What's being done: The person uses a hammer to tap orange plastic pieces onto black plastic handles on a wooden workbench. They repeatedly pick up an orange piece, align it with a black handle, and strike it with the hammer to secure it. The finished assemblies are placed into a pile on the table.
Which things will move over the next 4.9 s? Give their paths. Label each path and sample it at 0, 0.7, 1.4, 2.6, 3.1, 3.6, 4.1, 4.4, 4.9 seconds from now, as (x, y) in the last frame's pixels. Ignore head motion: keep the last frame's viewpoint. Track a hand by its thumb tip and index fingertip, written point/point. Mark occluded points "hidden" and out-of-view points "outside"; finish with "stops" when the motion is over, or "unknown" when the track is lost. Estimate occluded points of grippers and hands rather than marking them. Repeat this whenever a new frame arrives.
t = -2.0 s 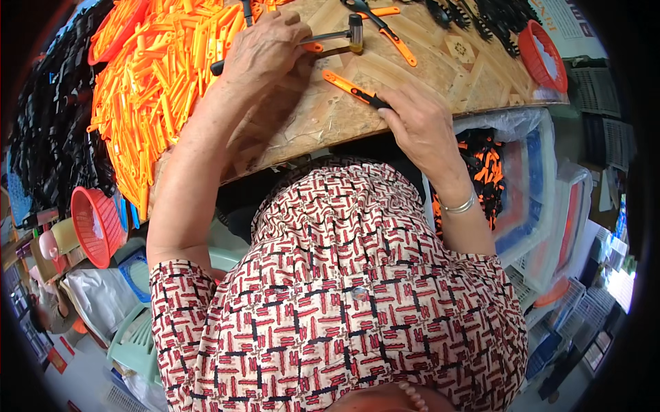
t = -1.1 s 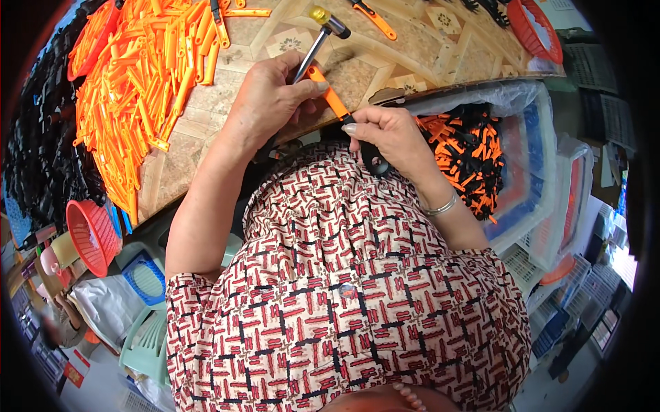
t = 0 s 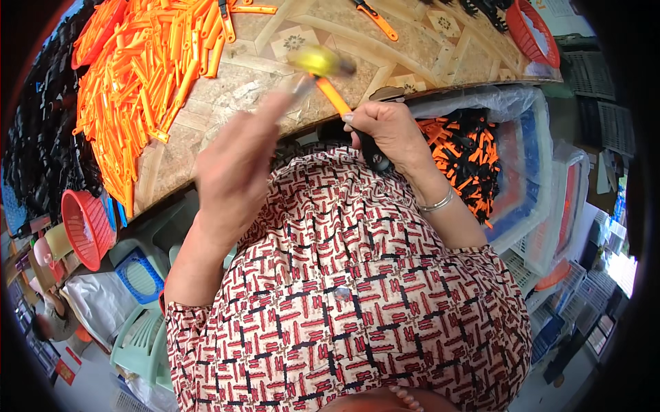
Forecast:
small hammer with black and yellow head: (289, 101) (214, 69) (245, 5) (351, 79) (355, 82) (346, 87) (290, 56) (285, 72) (296, 80)
black pasta spoon with orange handle: (350, 116) (475, 116) hidden hidden hidden hidden hidden hidden hidden
orange handle cover: (333, 97) (461, 112) hidden hidden hidden hidden hidden hidden hidden
black pasta spoon with orange handle: (366, 9) (366, 9) (326, 18) (363, 118) (368, 120) (365, 116) (362, 114) (361, 115) (366, 117)
orange handle cover: (254, 10) (254, 10) (258, 11) (351, 104) (356, 106) (353, 104) (345, 88) (343, 88) (350, 95)
left hand: (268, 136)/(287, 97) (229, 82)/(223, 65) (244, 19)/(244, 7) (347, 91)/(344, 85) (350, 96)/(349, 85) (349, 97)/(360, 82) (278, 92)/(285, 52) (269, 110)/(286, 62) (272, 109)/(294, 73)
right hand: (345, 115)/(348, 130) (481, 103)/(486, 105) (343, 8)/(332, 1) (365, 115)/(365, 133) (365, 114)/(363, 130) (361, 104)/(362, 127) (358, 110)/(353, 127) (357, 110)/(352, 128) (366, 117)/(365, 135)

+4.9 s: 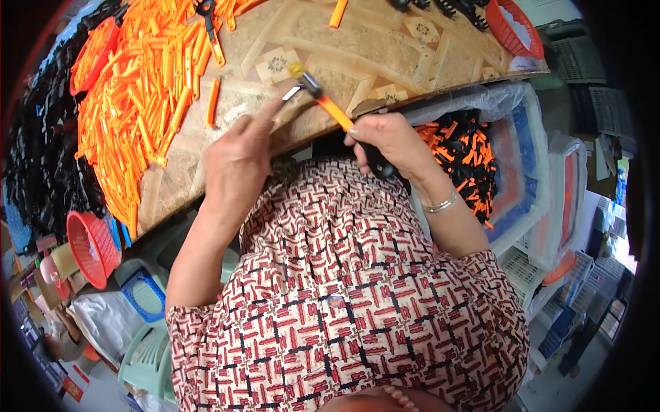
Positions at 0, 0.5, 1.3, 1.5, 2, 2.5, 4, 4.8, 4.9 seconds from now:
small hammer with black and yellow head: (280, 101) (215, 93) (213, 100) (206, 81) (202, 75) (182, 77) hidden (317, 100) (319, 100)
black pasta spoon with orange handle: hidden hidden outside (374, 20) (371, 111) (351, 122) (346, 127) (353, 113) (345, 104)
left hand: (260, 130)/(278, 95) (223, 104)/(225, 79) (227, 102)/(222, 83) (228, 72)/(227, 67) (210, 84)/(201, 79) (180, 85)/(173, 77) (282, 11)/(287, 13) (339, 121)/(347, 98) (342, 121)/(347, 94)
right hand: (351, 130)/(351, 147) (417, 37)/(417, 31) outside (383, 37)/(384, 37) (376, 122)/(366, 113) (356, 140)/(353, 144) (350, 140)/(349, 143) (346, 108)/(339, 116) (342, 108)/(337, 115)

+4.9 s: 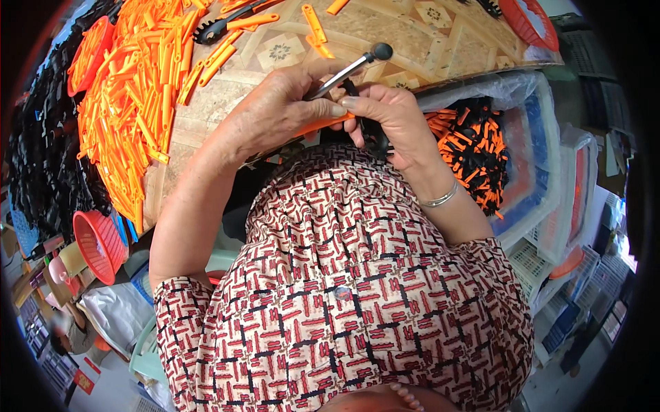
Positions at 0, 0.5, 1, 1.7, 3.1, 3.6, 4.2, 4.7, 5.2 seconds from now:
small hammer with black and yellow head: (325, 89) (286, 103) (266, 103) (301, 67) (301, 114) (215, 94) (201, 95) (205, 61) (216, 76)
black pasta spoon with orange handle: (353, 93) (342, 102) (348, 99) (350, 122) (348, 125) (423, 135) hidden hidden hidden
orange handle cover: (325, 123) (312, 133) (319, 123) (331, 102) (335, 106) (398, 118) hidden hidden hidden
black pasta spoon with orange handle: hidden hidden hidden hidden hidden hidden hidden outside (349, 117)
orange handle cover: hidden hidden hidden hidden hidden hidden hidden (224, 56) (249, 75)
left hand: (349, 112)/(354, 83) (312, 122)/(301, 114) (300, 108)/(281, 98) (321, 78)/(311, 72) (281, 150)/(298, 109) (226, 111)/(211, 75) (217, 102)/(214, 83) (215, 64)/(205, 61) (232, 83)/(223, 70)
right hand: (350, 98)/(344, 104) (336, 121)/(335, 122) (342, 115)/(340, 118) (346, 127)/(341, 138) (340, 119)/(341, 138) (420, 134)/(427, 146) outside outside (367, 132)/(359, 127)

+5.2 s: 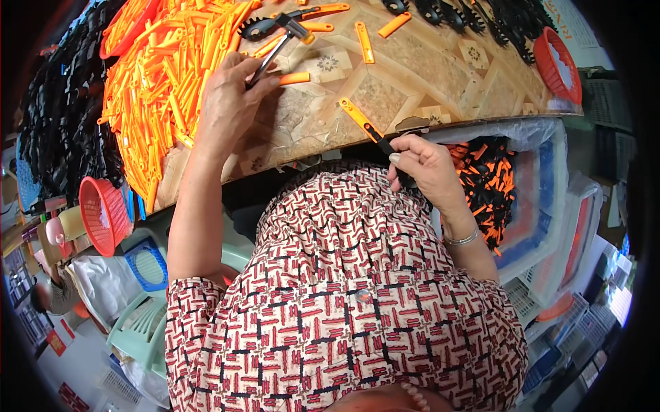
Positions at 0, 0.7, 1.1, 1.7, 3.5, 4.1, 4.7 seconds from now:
small hammer with black and yellow head: (258, 72) (347, 100) (358, 102) (345, 79) (233, 96) (261, 41) (368, 98)
orange handle cover: (291, 78) (361, 129) (364, 129) (363, 123) hidden hidden hidden
black pasta spoon with orange handle: (289, 18) (289, 18) (289, 18) (289, 18) (286, 13) (418, 65) (403, 127)
orange handle cover: hidden (274, 46) (274, 46) (274, 46) (274, 46) (275, 38) (381, 121)
left hand: (273, 83)/(266, 68) (347, 120)/(343, 111) (355, 115)/(352, 104) (339, 105)/(336, 79) (247, 106)/(247, 83) (268, 48)/(258, 40) (361, 118)/(357, 105)
right hand: (392, 156)/(385, 149) (386, 149)/(381, 152) (385, 149)/(381, 154) (377, 139)/(377, 164) (300, 8)/(301, 6) (435, 70)/(412, 55) (402, 136)/(396, 118)

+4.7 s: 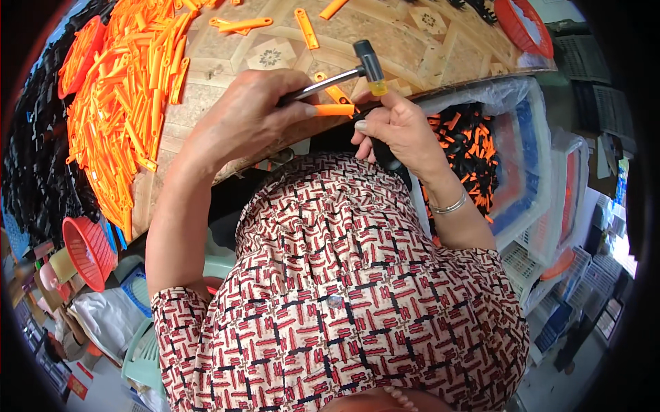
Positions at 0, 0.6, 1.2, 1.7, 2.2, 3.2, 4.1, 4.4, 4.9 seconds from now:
small hammer with black and yellow head: (315, 88) (330, 80) (328, 78) (304, 96) (303, 117) (218, 75) (285, 41) (327, 56) (332, 59)
black pasta spoon with orange handle: (357, 111) (360, 124) (356, 123) (352, 124) (351, 124) hidden hidden hidden hidden
black pasta spoon with orange handle: hidden hidden hidden hidden hidden outside (365, 109) (374, 118) (372, 118)
orange handle cover: hidden hidden hidden hidden hidden hidden (316, 72) (356, 89) (356, 92)
left hand: (309, 110)/(305, 97) (323, 97)/(318, 86) (327, 84)/(324, 69) (278, 140)/(291, 96) (284, 151)/(302, 117) (238, 80)/(233, 74) (304, 46)/(304, 48) (348, 66)/(345, 61) (350, 70)/(346, 64)
right hand: (360, 121)/(352, 103) (357, 123)/(347, 111) (354, 117)/(351, 116) (352, 117)/(356, 114) (352, 118)/(357, 112) outside (366, 123)/(362, 128) (371, 127)/(363, 131) (371, 125)/(361, 125)

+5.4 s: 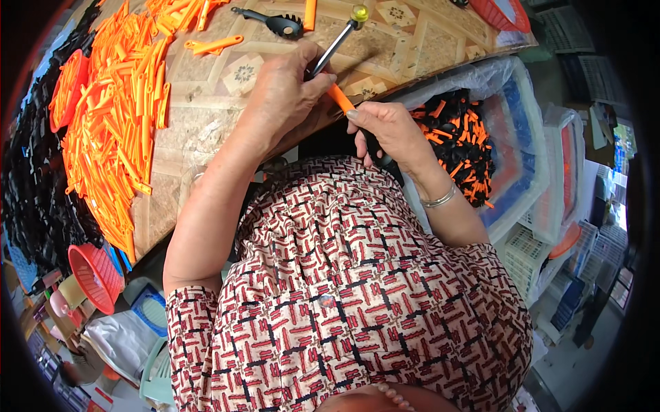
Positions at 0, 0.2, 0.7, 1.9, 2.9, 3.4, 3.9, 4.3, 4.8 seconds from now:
small hammer with black and yellow head: (318, 68) (293, 60) (285, 94) (176, 88) (169, 30) (200, 22) (226, 9) (230, 25) (263, 35)
black pasta spoon with orange handle: hidden hidden hidden outside outside outside (351, 56) (352, 97) (345, 109)
left hand: (331, 77)/(323, 71) (306, 76)/(300, 56) (258, 138)/(268, 88) (202, 89)/(201, 89) (184, 37)/(176, 36) (215, 35)/(209, 25) (243, 11)/(235, 11) (241, 41)/(236, 27) (268, 52)/(260, 39)
right hand: (349, 112)/(351, 133) (346, 111)/(352, 134) (345, 110)/(350, 133) (309, 17)/(313, 8) (254, 26)/(256, 15) outside (367, 69)/(370, 56) (363, 111)/(366, 94) (346, 125)/(353, 129)

